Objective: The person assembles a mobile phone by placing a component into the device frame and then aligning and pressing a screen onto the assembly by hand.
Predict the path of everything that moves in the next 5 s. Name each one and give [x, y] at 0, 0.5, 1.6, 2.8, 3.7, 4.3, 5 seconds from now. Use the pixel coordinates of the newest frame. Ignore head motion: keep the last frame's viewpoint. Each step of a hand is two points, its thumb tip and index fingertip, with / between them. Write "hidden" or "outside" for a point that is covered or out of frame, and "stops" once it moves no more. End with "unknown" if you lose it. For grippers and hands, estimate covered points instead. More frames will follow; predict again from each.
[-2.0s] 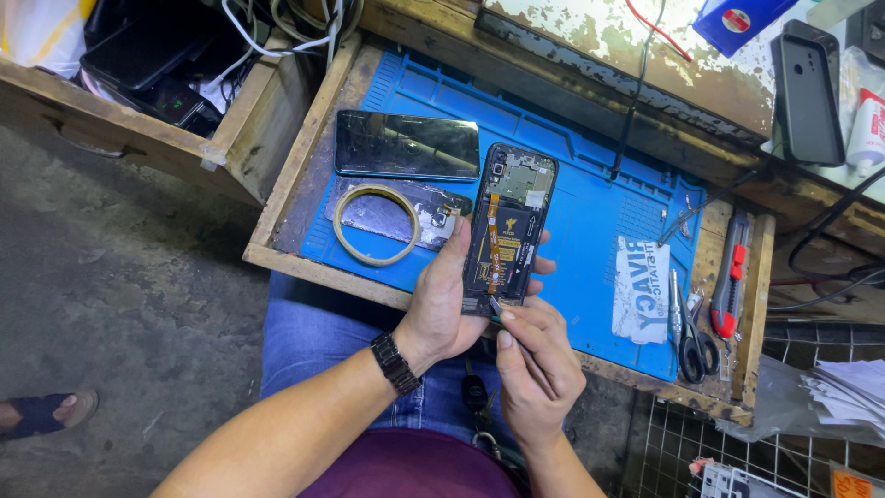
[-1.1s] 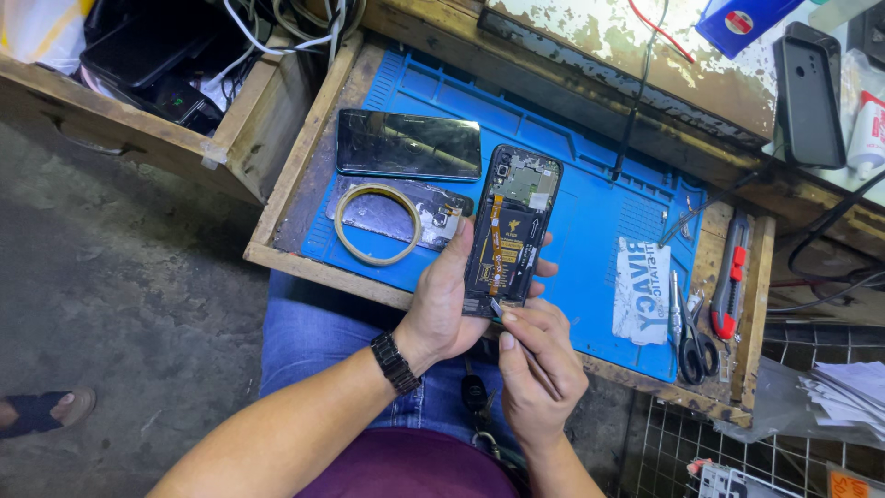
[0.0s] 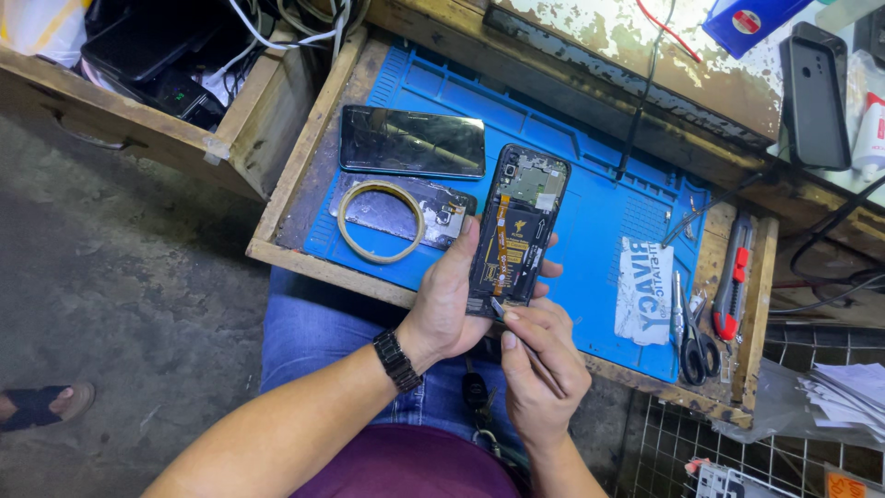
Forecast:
copper-handled craft knife: [532, 354] [535, 356] [538, 356] [525, 346] [537, 348] [542, 369] [531, 349]
left hand: [464, 217]/[534, 218] [458, 218]/[530, 215] [454, 219]/[527, 213] [476, 241]/[515, 220] [486, 246]/[523, 232] stops
right hand: [505, 335]/[508, 318] [508, 335]/[511, 318] [511, 334]/[514, 317] [499, 310]/[514, 300] [510, 322]/[525, 311] [507, 350]/[527, 333] [504, 313]/[519, 306]

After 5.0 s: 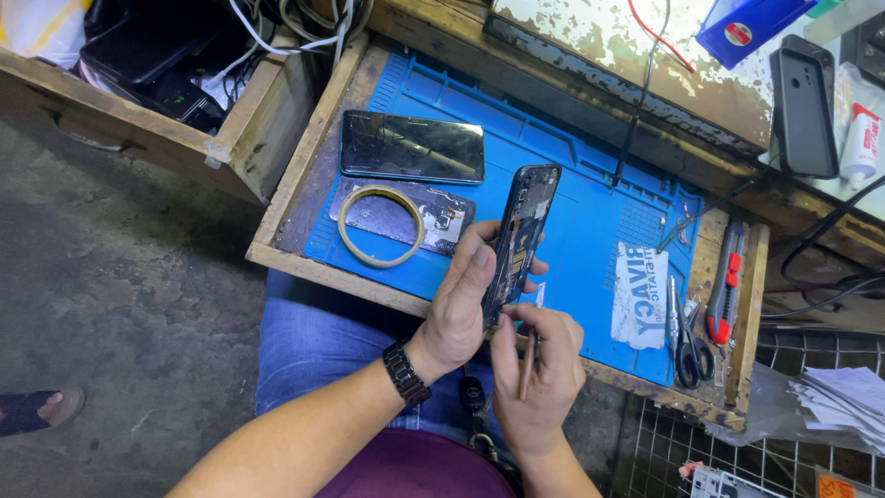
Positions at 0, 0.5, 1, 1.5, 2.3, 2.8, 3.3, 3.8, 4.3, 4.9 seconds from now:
opened phone frame with orange flex cable: [520, 245] [534, 241] [528, 242] [526, 243] [512, 235] [506, 242] [509, 248] [512, 253] [531, 281] [544, 302]
copper-handled craft knife: [530, 353] [516, 338] [518, 337] [533, 354] [603, 373] [573, 362] [567, 364] [551, 369] [594, 356] [621, 313]
left hand: [482, 249]/[518, 233] [501, 259]/[527, 240] [494, 247]/[523, 234] [493, 244]/[526, 233] [460, 212]/[537, 216] [466, 220]/[532, 219] [467, 219]/[538, 227] [470, 225]/[539, 230] [530, 291]/[549, 268] [540, 310]/[563, 279]
right hand: [502, 317]/[518, 310] [491, 320]/[502, 308] [497, 314]/[508, 302] [506, 334]/[521, 324] [588, 361]/[599, 332] [556, 344]/[570, 327] [547, 348]/[556, 327] [535, 352]/[550, 331] [576, 340]/[597, 315] [583, 298]/[597, 273]

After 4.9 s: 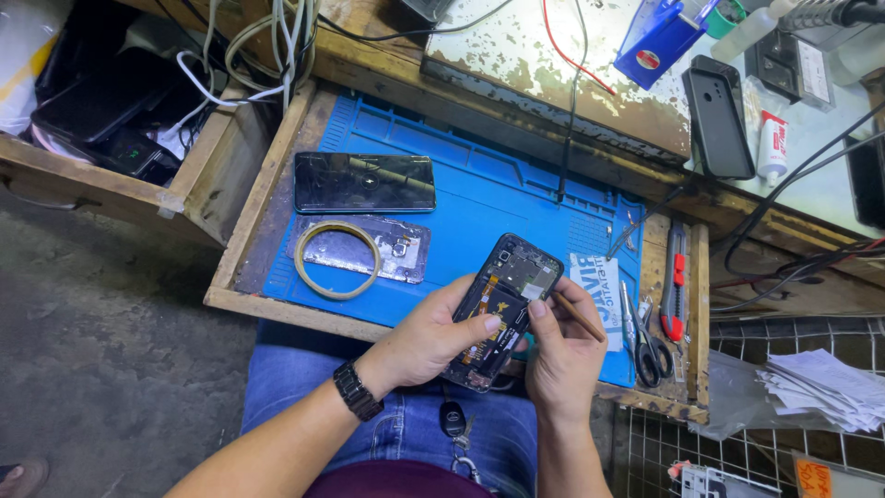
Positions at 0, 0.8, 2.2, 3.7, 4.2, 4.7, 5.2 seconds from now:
opened phone frame with orange flex cable: [501, 311] [444, 289] [387, 345] [452, 303] [458, 297] [468, 291] [484, 283]
copper-handled craft knife: [574, 313] [595, 362] [528, 342] [619, 410] [572, 373] [603, 376] [648, 439]
left hand: [494, 319]/[515, 287] [448, 291]/[456, 271] [388, 350]/[399, 320] [454, 308]/[459, 293] [462, 301]/[464, 290] [467, 294]/[460, 284] [491, 281]/[484, 275]
right hand: [537, 303]/[549, 277] [577, 341]/[584, 321] [509, 339]/[513, 325] [597, 393]/[599, 376] [563, 364]/[552, 347] [583, 371]/[581, 356] [625, 429]/[614, 406]

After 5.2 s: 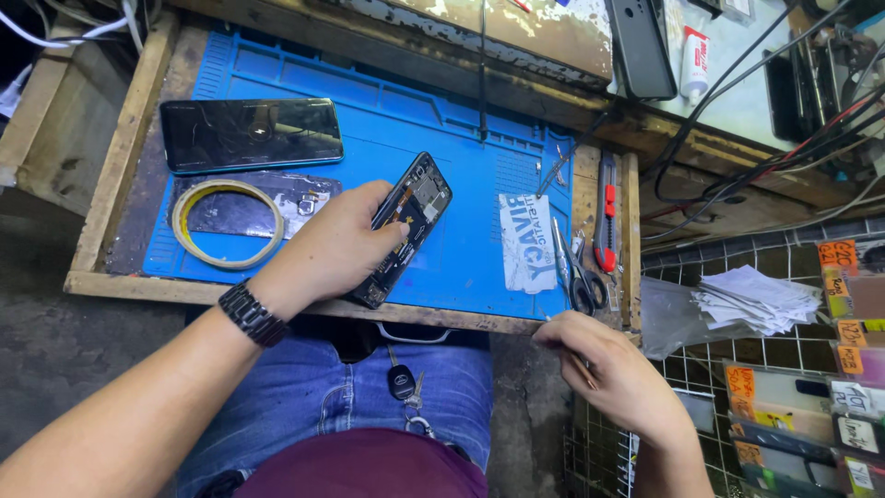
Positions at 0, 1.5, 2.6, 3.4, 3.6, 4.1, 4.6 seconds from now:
opened phone frame with orange flex cable: [400, 230] [405, 215] [415, 219] [403, 210] stops
copper-handled craft knife: [581, 367] [566, 392] [522, 387] [511, 337] [508, 320] [495, 265] [506, 253]
left hand: [405, 226]/[399, 220] [413, 201]/[400, 184] [423, 254]/[435, 179] [339, 318]/[344, 253] [324, 371]/[325, 313] [319, 436]/[321, 387] [292, 412]/[293, 372]
right hand: [559, 360]/[547, 339] [548, 394]/[543, 377] [521, 380]/[524, 361] [546, 269]/[526, 241] [554, 269]/[523, 231] [502, 231]/[504, 223] [544, 209]/[547, 207]

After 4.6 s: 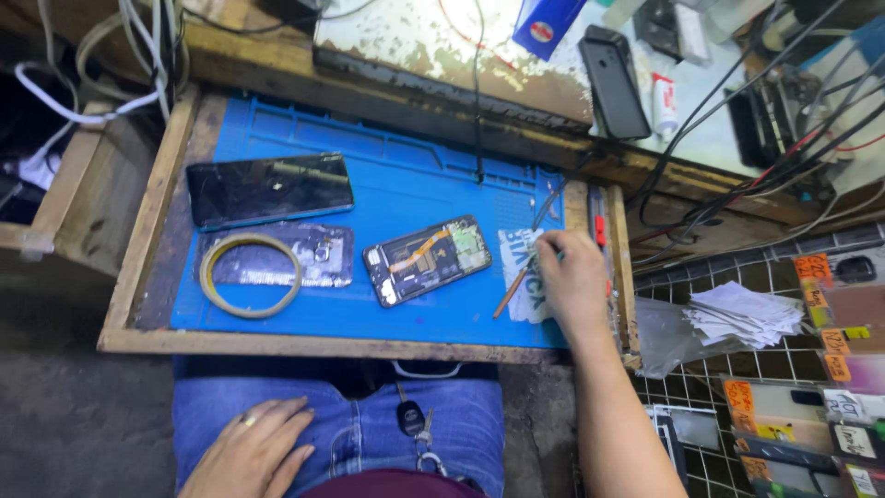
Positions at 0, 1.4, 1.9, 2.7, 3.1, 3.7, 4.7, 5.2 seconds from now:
copper-handled craft knife: [514, 288] [497, 284] [497, 284] [497, 284] [497, 284] [497, 284] [497, 284] hidden
roll of thin tape: [250, 274] [250, 274] [244, 261] [125, 276] [76, 323] [237, 259] [245, 277] [245, 277]
dark glossy phone back cover: [277, 256] [277, 256] [277, 256] [277, 256] [269, 248] [372, 153] [396, 246] [373, 236]
left hand: [308, 452]/[308, 412] [178, 369]/[165, 359] [269, 324]/[201, 244] [176, 306]/[52, 237] [138, 352]/[0, 300] [296, 305]/[237, 219] [359, 246]/[349, 198] [396, 254]/[395, 237]
right hand: [541, 243]/[543, 241] [610, 345]/[617, 341] [479, 382]/[473, 367] [377, 277]/[374, 249] [319, 277]/[322, 240] [445, 164]/[437, 151] [445, 226]/[443, 219] [431, 240]/[436, 235]

